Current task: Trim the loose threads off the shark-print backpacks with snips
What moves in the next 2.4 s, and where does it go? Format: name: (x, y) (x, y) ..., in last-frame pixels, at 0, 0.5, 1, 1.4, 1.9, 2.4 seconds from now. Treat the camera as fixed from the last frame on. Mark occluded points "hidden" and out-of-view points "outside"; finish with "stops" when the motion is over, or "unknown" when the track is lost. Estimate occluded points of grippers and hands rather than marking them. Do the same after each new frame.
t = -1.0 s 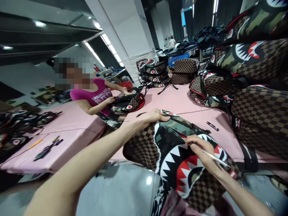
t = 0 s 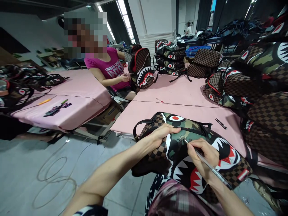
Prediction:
silver pen: (209, 165) (210, 166) (214, 166) (214, 167) (216, 165) (214, 166)

